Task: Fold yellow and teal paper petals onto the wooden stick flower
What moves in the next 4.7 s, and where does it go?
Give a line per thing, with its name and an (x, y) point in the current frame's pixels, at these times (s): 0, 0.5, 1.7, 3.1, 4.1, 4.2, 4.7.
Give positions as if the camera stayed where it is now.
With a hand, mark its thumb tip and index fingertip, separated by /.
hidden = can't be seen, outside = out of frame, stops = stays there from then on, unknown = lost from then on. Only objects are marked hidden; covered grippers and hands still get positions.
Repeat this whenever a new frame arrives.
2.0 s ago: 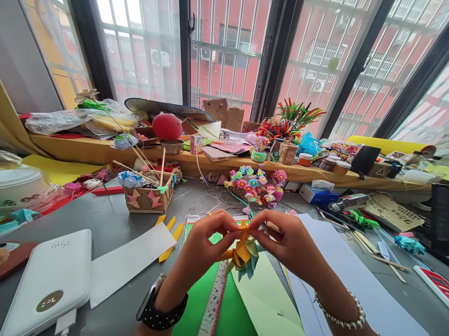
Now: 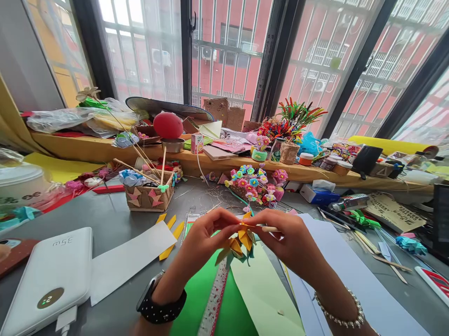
yellow and teal origami flower: (241, 240) (240, 227) (240, 227) (237, 248) (235, 248) stops
pointed wooden stick: (274, 230) (282, 220) (275, 225) (269, 242) (276, 245) (276, 244) (284, 247)
left hand: (239, 225)/(239, 225) (247, 243)/(245, 215) (254, 242)/(248, 214) (243, 223)/(241, 229) (241, 220)/(241, 225) (242, 222)/(244, 226) (240, 219)/(238, 225)
right hand: (256, 228)/(244, 226) (258, 221)/(252, 216) (259, 223)/(247, 216) (250, 235)/(240, 236) (250, 237)/(237, 231) (249, 236)/(239, 232) (255, 235)/(247, 236)

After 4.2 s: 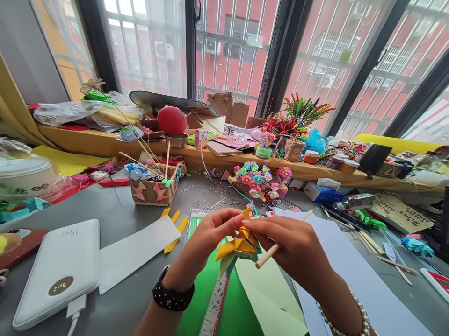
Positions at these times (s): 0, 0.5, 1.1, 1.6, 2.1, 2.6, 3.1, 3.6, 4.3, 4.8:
yellow and teal origami flower: (240, 244) (241, 240) (241, 241) (242, 243) (238, 242) (239, 243) (238, 241) (236, 244) (251, 208) (260, 200)
pointed wooden stick: (283, 242) (292, 245) (293, 251) (284, 241) (280, 238) (280, 236) (279, 241) (287, 253) (293, 213) (296, 220)
left hand: (247, 219)/(249, 223) (246, 216)/(244, 221) (246, 216)/(244, 221) (248, 219)/(247, 221) (247, 220)/(246, 223) (250, 222)/(252, 224) (249, 221)/(247, 223) (249, 222)/(244, 227) (242, 221)/(247, 220) (255, 233)/(233, 189)
right hand: (255, 233)/(245, 229) (262, 232)/(253, 233) (261, 239)/(255, 239) (258, 233)/(244, 223) (254, 232)/(243, 228) (256, 232)/(249, 232) (254, 231)/(251, 237) (254, 246)/(246, 240) (263, 213)/(264, 218) (271, 211)/(268, 214)

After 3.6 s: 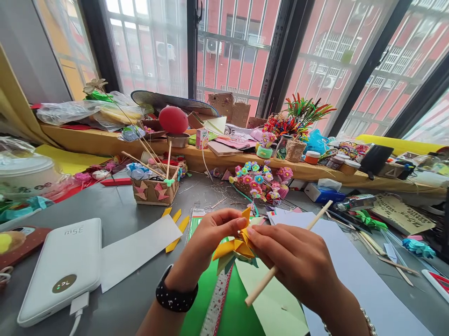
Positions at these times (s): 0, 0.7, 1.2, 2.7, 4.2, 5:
yellow and teal origami flower: (239, 243) (253, 208) (262, 199) (244, 210) (253, 204) (247, 211)
pointed wooden stick: (289, 252) (295, 212) (298, 219) (277, 226) (285, 222) (284, 223)
left hand: (251, 221)/(246, 226) (244, 220)/(249, 219) (257, 233)/(235, 188) (249, 226)/(243, 197) (250, 224)/(242, 192) (243, 219)/(246, 218)
right hand: (256, 245)/(248, 239) (265, 212)/(266, 217) (273, 210)/(270, 214) (261, 228)/(256, 225) (261, 216)/(260, 220) (254, 220)/(251, 222)

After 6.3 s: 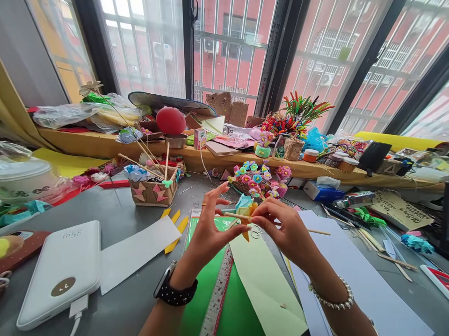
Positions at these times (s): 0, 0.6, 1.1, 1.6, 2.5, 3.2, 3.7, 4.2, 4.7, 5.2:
yellow and teal origami flower: (246, 208) (242, 210) (241, 208) (242, 209) (241, 214) (239, 216) (230, 210) (226, 218) (226, 215) (229, 212)
pointed wooden stick: (276, 223) (273, 224) (268, 222) (271, 221) (275, 222) (275, 223) (276, 226) (277, 222) (274, 238) (272, 235)
left hand: (248, 226)/(228, 186) (251, 229)/(245, 196) (249, 222)/(242, 191) (252, 227)/(244, 194) (250, 234)/(247, 199) (251, 238)/(248, 202) (239, 222)/(234, 189) (225, 233)/(232, 199) (221, 224)/(230, 189) (227, 216)/(237, 202)
right hand: (252, 217)/(254, 224) (254, 219)/(253, 224) (252, 216)/(249, 220) (252, 217)/(249, 222) (252, 224)/(247, 227) (252, 225)/(247, 228) (251, 226)/(251, 220) (252, 223)/(252, 215) (249, 231)/(245, 227) (248, 229)/(245, 226)

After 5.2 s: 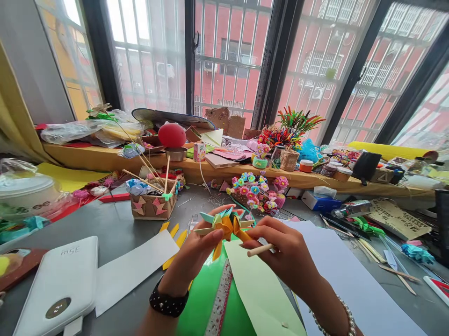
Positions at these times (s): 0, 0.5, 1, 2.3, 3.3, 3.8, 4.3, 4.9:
yellow and teal origami flower: (227, 226) (227, 225) (242, 223) (249, 252) (249, 257) stops
pointed wooden stick: (268, 247) (271, 250) (277, 233) (290, 242) (292, 254) (294, 265) (295, 269) (289, 262)
left hand: (225, 229)/(235, 215) (221, 213)/(233, 220) (232, 216)/(225, 206) (251, 245)/(246, 234) (247, 253)/(250, 245) (248, 252)/(243, 248) (248, 253)/(248, 246) (246, 253)/(249, 244)
right hand: (245, 242)/(243, 239) (248, 249)/(235, 235) (258, 222)/(253, 220) (255, 242)/(263, 239) (253, 255)/(259, 252) (259, 252)/(258, 258) (260, 253)/(258, 262) (260, 247)/(258, 257)

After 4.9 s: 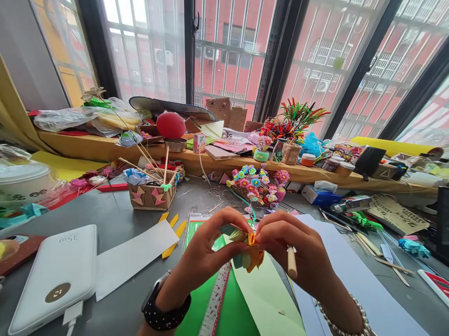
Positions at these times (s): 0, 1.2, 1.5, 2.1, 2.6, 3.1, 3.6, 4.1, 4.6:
yellow and teal origami flower: (248, 250) (249, 250) (247, 252) (249, 263) (248, 264) (253, 265) (253, 256) (243, 247) (236, 214)
pointed wooden stick: (291, 254) (294, 258) (293, 258) (280, 227) (279, 225) (279, 230) (287, 224) (286, 222) (295, 222)
left hand: (246, 244)/(249, 235) (248, 243)/(249, 234) (247, 244)/(246, 237) (250, 242)/(246, 238) (251, 240)/(244, 237) (253, 235)/(248, 233) (240, 225)/(243, 222) (240, 220)/(243, 215) (227, 207)/(235, 198)
right hand: (262, 239)/(259, 249) (263, 241)/(258, 250) (262, 242)/(259, 253) (251, 235)/(255, 239) (250, 233)/(255, 236) (250, 230)/(255, 232) (256, 221)/(260, 226) (256, 225)/(258, 220) (274, 220)/(270, 226)

